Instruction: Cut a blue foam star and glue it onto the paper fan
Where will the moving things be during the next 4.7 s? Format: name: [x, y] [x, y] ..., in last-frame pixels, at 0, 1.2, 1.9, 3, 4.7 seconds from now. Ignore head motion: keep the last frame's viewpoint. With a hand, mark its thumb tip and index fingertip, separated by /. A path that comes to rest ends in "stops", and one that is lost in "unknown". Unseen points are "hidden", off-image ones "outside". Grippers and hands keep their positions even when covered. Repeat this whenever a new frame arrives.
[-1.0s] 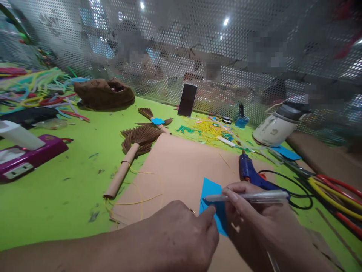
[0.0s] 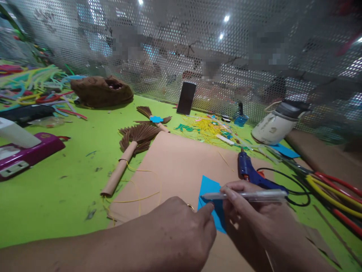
silver pen: [245, 196] [252, 192] [253, 189] [259, 191] [263, 268]
blue foam rectangle: [212, 203] [212, 203] [212, 203] [212, 203] [211, 215]
blue star template: [209, 207] [210, 204] [211, 203] [211, 203] [210, 219]
left hand: [198, 239]/[204, 233] [198, 240]/[202, 236] [198, 240]/[202, 237] [199, 238]/[204, 234] [214, 211]/[218, 214]
right hand: [225, 190]/[223, 200] [231, 185]/[232, 196] [232, 183]/[233, 192] [237, 186]/[237, 194] [223, 243]/[214, 236]

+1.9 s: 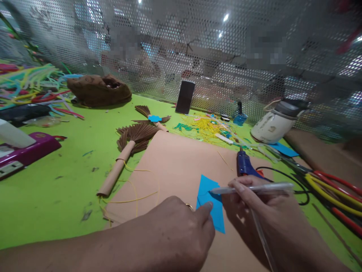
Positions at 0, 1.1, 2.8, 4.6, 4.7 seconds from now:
silver pen: [252, 189] [258, 190] [262, 269] [266, 255] [262, 253]
blue foam rectangle: [211, 202] [211, 203] [210, 216] stops
blue star template: [209, 203] [209, 203] [208, 219] stops
left hand: [197, 241]/[200, 237] [197, 238]/[203, 234] [213, 211]/[217, 214] [203, 210]/[206, 215] [201, 209]/[204, 217]
right hand: [231, 182]/[231, 192] [235, 186]/[236, 194] [221, 244]/[212, 237] [227, 246]/[223, 243] [229, 246]/[223, 242]

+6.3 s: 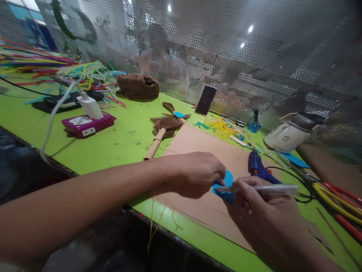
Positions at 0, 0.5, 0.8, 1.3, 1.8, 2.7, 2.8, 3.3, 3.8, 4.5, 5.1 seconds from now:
silver pen: [257, 190] [255, 185] [256, 184] [257, 183] [257, 189] [318, 182] [309, 175] [268, 174] [254, 182] [245, 188] [255, 199]
blue foam rectangle: [225, 187] [224, 187] [224, 187] [224, 188] [225, 187] [226, 184] [227, 184] [228, 181] [227, 181] [224, 179] [223, 179]
blue star template: [222, 187] [222, 187] [223, 187] [223, 188] [223, 188] [223, 188] [222, 188] [222, 186] [221, 186] [222, 180] [224, 177]
left hand: [218, 178]/[217, 187] [218, 178]/[218, 187] [216, 179]/[219, 187] [215, 180]/[219, 188] [217, 178]/[218, 188] [223, 178]/[225, 187] [226, 177]/[226, 186] [221, 181]/[229, 185] [222, 166]/[228, 163] [221, 165]/[224, 167] [217, 168]/[223, 165]
right hand: [235, 181]/[236, 192] [233, 180]/[234, 192] [237, 178]/[234, 187] [236, 178]/[235, 185] [237, 182]/[236, 192] [286, 167]/[275, 167] [284, 164]/[273, 159] [254, 172]/[245, 169] [239, 189]/[236, 178] [233, 191]/[230, 186] [238, 195]/[231, 194]

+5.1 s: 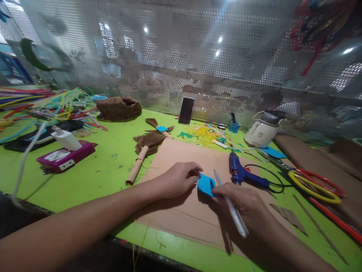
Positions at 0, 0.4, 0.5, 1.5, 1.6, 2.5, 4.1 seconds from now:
silver pen: [230, 203] [235, 191] [236, 188] [247, 163] [235, 191] [220, 192] [295, 205]
blue foam rectangle: [205, 187] [200, 197] [201, 195] [200, 196] [200, 196] [202, 197] [205, 160]
blue star template: [206, 185] [219, 166] [221, 162] [238, 135] stops
left hand: [198, 178]/[205, 174] [201, 180]/[206, 182] [201, 179]/[205, 182] [196, 174]/[204, 174] [193, 171]/[202, 170] [201, 179]/[202, 171] [201, 164]/[198, 162]

